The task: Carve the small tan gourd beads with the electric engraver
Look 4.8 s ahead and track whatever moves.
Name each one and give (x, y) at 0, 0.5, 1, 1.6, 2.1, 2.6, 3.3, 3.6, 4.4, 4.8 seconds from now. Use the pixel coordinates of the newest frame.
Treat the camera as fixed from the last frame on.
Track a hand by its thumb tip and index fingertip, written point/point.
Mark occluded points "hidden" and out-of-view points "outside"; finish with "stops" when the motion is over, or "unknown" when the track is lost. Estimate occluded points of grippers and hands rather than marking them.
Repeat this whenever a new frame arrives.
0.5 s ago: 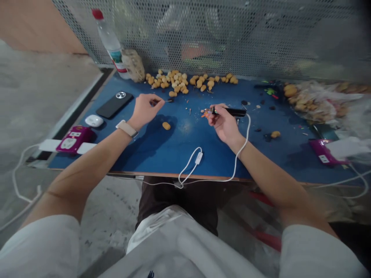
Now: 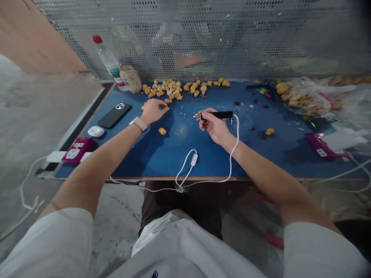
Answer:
black electric engraver pen: (221, 114) (263, 92) (283, 91) (264, 117) (263, 103) (303, 90) (308, 98) (282, 94) (213, 119) (213, 119)
left hand: (166, 108)/(166, 109) (187, 101)/(186, 115) (180, 128)/(191, 129) (188, 136)/(194, 137) (205, 123)/(209, 124) (233, 106)/(236, 108) unknown
right hand: (198, 111)/(201, 115) (257, 79)/(246, 84) (267, 87)/(273, 82) (248, 128)/(258, 118) (244, 114)/(256, 101) (282, 86)/(298, 85) (303, 83)/(307, 91) (270, 81)/(275, 87) (195, 125)/(204, 112) (196, 127)/(204, 113)

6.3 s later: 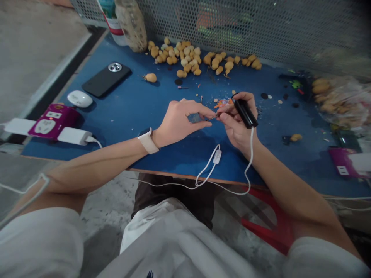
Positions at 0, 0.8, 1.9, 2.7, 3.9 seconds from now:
black electric engraver pen: (245, 113) (246, 112) (229, 114) (232, 114) (238, 109)
left hand: (212, 123)/(210, 119) (204, 120)/(209, 120) (195, 126)/(199, 127) (195, 125)/(198, 127) (176, 87)/(178, 89)
right hand: (217, 116)/(232, 99) (218, 114)/(232, 98) (203, 117)/(215, 101) (207, 119)/(219, 104) (215, 113)/(227, 99)

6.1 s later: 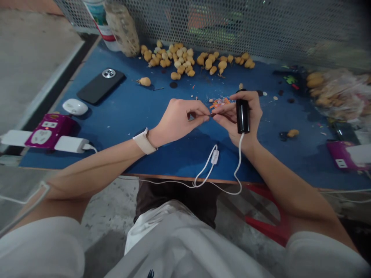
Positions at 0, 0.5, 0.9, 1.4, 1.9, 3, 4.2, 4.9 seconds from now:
black electric engraver pen: (243, 116) (244, 114) (244, 115) (244, 114) (240, 116) (294, 77) (242, 99) (230, 112)
white cable with inline switch: (215, 157) (215, 157) (215, 157) (215, 157) (215, 157) (223, 125) (223, 193) (187, 202)
reddish-brown sanding disc bit: (211, 115) (213, 114) (213, 115) (213, 114) (211, 117) (209, 120) (202, 112) (202, 118)
left hand: (207, 116)/(208, 119) (207, 116)/(210, 118) (206, 116)/(211, 119) (207, 116)/(211, 119) (207, 119)/(208, 122) (207, 121)/(208, 125) (207, 123)/(199, 124) (196, 120)/(196, 125)
right hand: (208, 122)/(227, 100) (214, 121)/(231, 98) (212, 120)/(230, 97) (208, 120)/(229, 98) (207, 124)/(224, 101) (279, 72)/(296, 70) (208, 112)/(231, 92) (199, 124)/(219, 104)

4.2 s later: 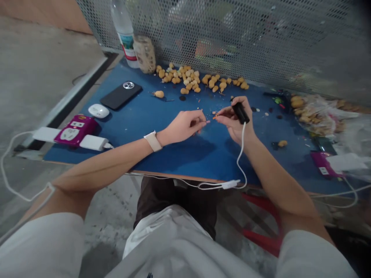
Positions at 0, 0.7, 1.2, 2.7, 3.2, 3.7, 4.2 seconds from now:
black electric engraver pen: (241, 113) (231, 123) (228, 126) (236, 120) (230, 125) stops
white cable with inline switch: (230, 185) (198, 195) stops
reddish-brown sanding disc bit: (208, 121) (207, 126) (206, 129) (203, 113) (195, 103) stops
left hand: (212, 130)/(205, 131) (202, 128)/(202, 132) (202, 130)/(202, 134) (209, 117)/(198, 125) (204, 102)/(194, 113) stops
right hand: (213, 122)/(231, 107) (205, 131)/(221, 116) (203, 136)/(218, 118) (233, 115)/(221, 111) (223, 122)/(216, 115) (221, 125)/(214, 113) (220, 129)/(212, 114)

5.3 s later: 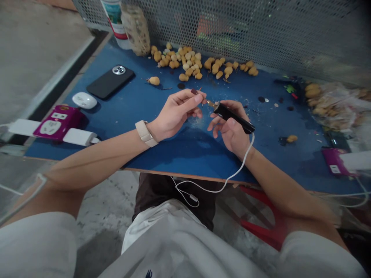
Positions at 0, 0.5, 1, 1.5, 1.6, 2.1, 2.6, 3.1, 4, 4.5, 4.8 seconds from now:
black electric engraver pen: (234, 117) (234, 118) (233, 117) (234, 117) (234, 117) (238, 112) (233, 111) (244, 100) (226, 112) (223, 113) (221, 116)
white cable with inline switch: (194, 198) (194, 198) (194, 198) (194, 198) (194, 198) (200, 187) (207, 173) (218, 154) (224, 138) (216, 138) (216, 138)
reddish-brown sanding disc bit: (195, 92) (195, 94) (199, 97) (199, 98) (200, 98) (215, 83) (220, 82) (251, 61) (216, 87) (207, 101) (201, 105)
left hand: (207, 90)/(198, 101) (207, 92)/(199, 102) (208, 89)/(204, 106) (198, 75)/(200, 110) (192, 73)/(200, 111) (208, 225)/(205, 228) (188, 199)/(190, 202) (211, 158)/(236, 149) (221, 139)/(217, 138) (189, 113)/(191, 111) (183, 118)/(184, 114)
right hand: (224, 121)/(216, 104) (222, 122)/(216, 104) (220, 118)/(216, 104) (222, 119)/(216, 104) (222, 118)/(216, 103) (225, 114)/(223, 103) (218, 115)/(216, 102) (224, 117)/(234, 82) (222, 106)/(231, 106) (212, 113)/(220, 110) (208, 118)/(214, 115)

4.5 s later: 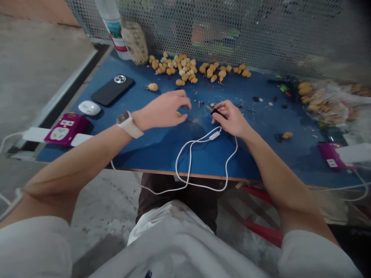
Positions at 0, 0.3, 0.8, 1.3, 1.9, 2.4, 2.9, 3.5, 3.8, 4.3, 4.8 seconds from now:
black electric engraver pen: (219, 114) (217, 116) (214, 120) (215, 121) (222, 116) (217, 122) stops
small tan gourd bead: (179, 114) (183, 116) (189, 118) (190, 120) (195, 126) (191, 121) (191, 123) (191, 123) (191, 121) stops
reddish-brown sanding disc bit: (203, 103) (198, 107) (193, 115) (192, 118) (202, 107) (195, 118) (194, 119) (194, 120) (194, 117) (196, 119) (197, 118)
left hand: (187, 116)/(188, 113) (181, 120)/(182, 117) (188, 123)/(187, 120) (188, 124)/(190, 120) (195, 128)/(191, 122) (192, 127)/(191, 120) (192, 128)/(192, 122) (192, 127)/(191, 122) (193, 127)/(193, 118) (196, 122)/(199, 118) (195, 118)/(196, 119)
right hand: (208, 114)/(216, 111) (204, 119)/(210, 116) (201, 125)/(203, 119) (202, 125)/(203, 120) (209, 118)/(210, 113) (206, 124)/(204, 121) (204, 127)/(202, 122) (204, 126)/(203, 122) (205, 124)/(204, 121) stops

